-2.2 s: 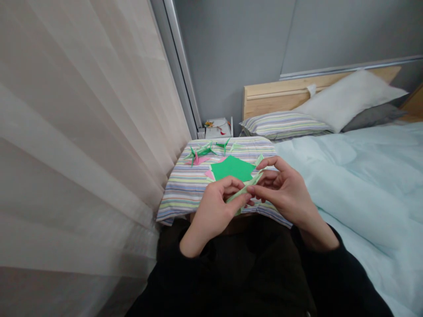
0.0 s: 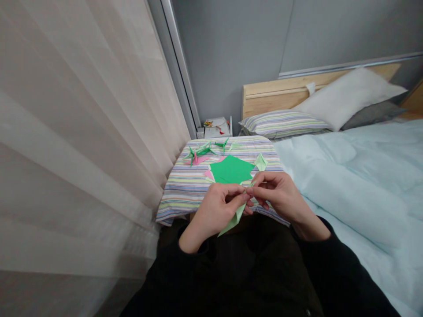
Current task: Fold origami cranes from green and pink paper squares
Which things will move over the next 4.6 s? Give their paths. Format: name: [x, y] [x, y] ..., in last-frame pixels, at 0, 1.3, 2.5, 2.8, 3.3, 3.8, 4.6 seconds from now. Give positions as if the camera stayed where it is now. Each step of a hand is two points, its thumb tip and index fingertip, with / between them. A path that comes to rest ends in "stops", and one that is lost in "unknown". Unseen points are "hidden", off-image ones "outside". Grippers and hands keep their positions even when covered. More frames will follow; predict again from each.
left hand: [259, 195]/[257, 207] [254, 189]/[255, 203] [255, 188]/[257, 199] [255, 187]/[257, 201] [261, 191]/[258, 201] [265, 192]/[258, 203] [252, 186]/[252, 190]
right hand: [244, 192]/[253, 194] [249, 192]/[249, 195] [247, 193]/[249, 191] [247, 193]/[251, 192] [247, 190]/[250, 189] [251, 178]/[254, 182] [256, 169]/[260, 176]

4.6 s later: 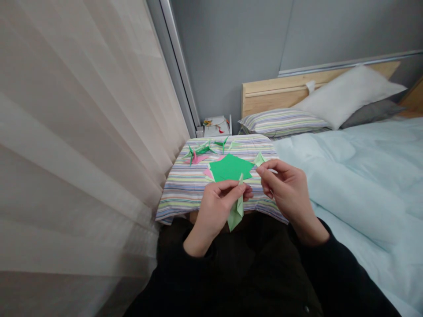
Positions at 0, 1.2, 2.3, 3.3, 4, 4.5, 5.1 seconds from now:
light green folded origami paper: [237, 208] [244, 193] [239, 193] [238, 187] [235, 187] [238, 194] [234, 169]
left hand: [252, 185]/[251, 189] [238, 176]/[235, 179] [237, 179]/[229, 178] [234, 177]/[227, 178] [228, 173]/[221, 177] [235, 181]/[229, 188] [239, 185]/[232, 188]
right hand: [256, 167]/[259, 174] [238, 184]/[239, 188] [235, 185]/[236, 188] [229, 188]/[229, 192] [235, 186]/[237, 200] [238, 184]/[238, 201] [234, 181]/[240, 186]

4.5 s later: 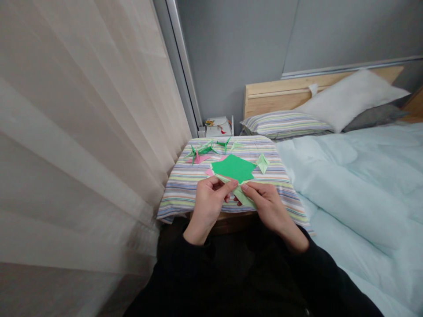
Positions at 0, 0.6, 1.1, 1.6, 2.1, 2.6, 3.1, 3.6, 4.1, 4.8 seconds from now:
light green folded origami paper: [241, 194] [237, 169] [238, 177] [243, 183] [236, 182] [235, 183] [227, 164] stops
left hand: [238, 181]/[231, 188] [242, 185]/[234, 188] [243, 194]/[237, 198] [232, 189]/[225, 189] [243, 178]/[239, 180] [241, 177]/[237, 179] [231, 163]/[230, 163] [229, 164]/[227, 164] stops
right hand: [241, 184]/[240, 202] [237, 181]/[243, 186] [242, 175]/[245, 180] [247, 184]/[255, 181] [240, 182]/[244, 181] [244, 179]/[245, 181] [232, 165]/[237, 168] [229, 165]/[230, 166] [226, 161]/[230, 160] [228, 162]/[231, 161]

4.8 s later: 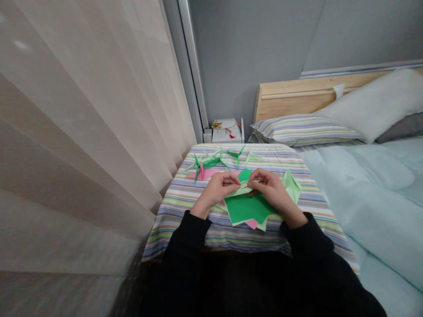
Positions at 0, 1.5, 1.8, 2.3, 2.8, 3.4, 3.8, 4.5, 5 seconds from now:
light green folded origami paper: [241, 189] [240, 192] [240, 191] [241, 191] [239, 188] [241, 183] [240, 179] [247, 158] [239, 137]
left hand: [243, 188]/[240, 186] [244, 189]/[241, 184] [245, 188]/[240, 183] [245, 189]/[240, 183] [244, 183]/[237, 179] [240, 181]/[234, 173] [243, 176]/[238, 173] [257, 157]/[248, 161] [247, 137]/[242, 141]
right hand: [246, 185]/[251, 183] [248, 181]/[248, 180] [248, 178]/[249, 173] [245, 181]/[248, 178] [244, 182]/[246, 173] [244, 179]/[247, 182] [246, 179]/[246, 182] [248, 166]/[253, 172] [248, 139]/[248, 144]

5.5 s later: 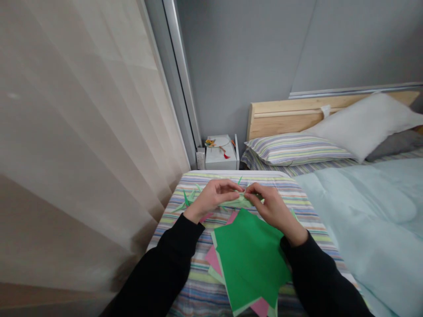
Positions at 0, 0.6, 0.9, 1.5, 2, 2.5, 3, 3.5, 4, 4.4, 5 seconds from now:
light green folded origami paper: [241, 199] [242, 196] [241, 196] [237, 200] [237, 199] [238, 200] [237, 199] [239, 206] [245, 196] [238, 184] [244, 194]
left hand: [243, 197]/[243, 193] [245, 195]/[242, 194] [242, 196]/[241, 194] [245, 198]/[239, 195] [243, 196]/[239, 193] [244, 195]/[239, 192] [243, 197]/[238, 189] [245, 195]/[241, 199] [247, 195]/[241, 194] [240, 186]/[232, 185] [240, 193]/[237, 192]
right hand: [245, 194]/[246, 200] [244, 193]/[249, 194] [247, 192]/[250, 193] [243, 196]/[245, 195] [249, 185]/[250, 183] [243, 191]/[244, 193] [248, 184]/[249, 186] [244, 188]/[247, 191] [248, 184]/[250, 178] [242, 191]/[243, 190] [239, 197]/[243, 201]

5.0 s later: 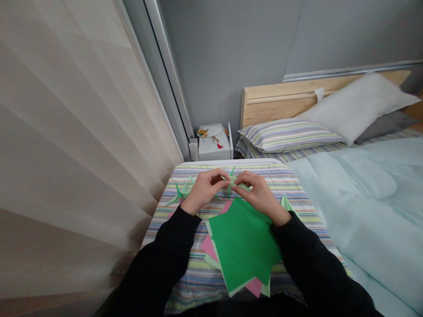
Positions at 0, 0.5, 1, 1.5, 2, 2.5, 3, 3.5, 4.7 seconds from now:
light green folded origami paper: [237, 184] [237, 185] [237, 183] [239, 183] [235, 180] [237, 184] [243, 196] [243, 196] [233, 175]
right hand: [231, 187]/[235, 190] [232, 188]/[235, 192] [233, 186]/[235, 191] [233, 184]/[235, 186] [233, 183]/[233, 187] [233, 183]/[232, 186] [233, 184]/[233, 185] [233, 184]/[234, 186] [232, 183]/[236, 180]

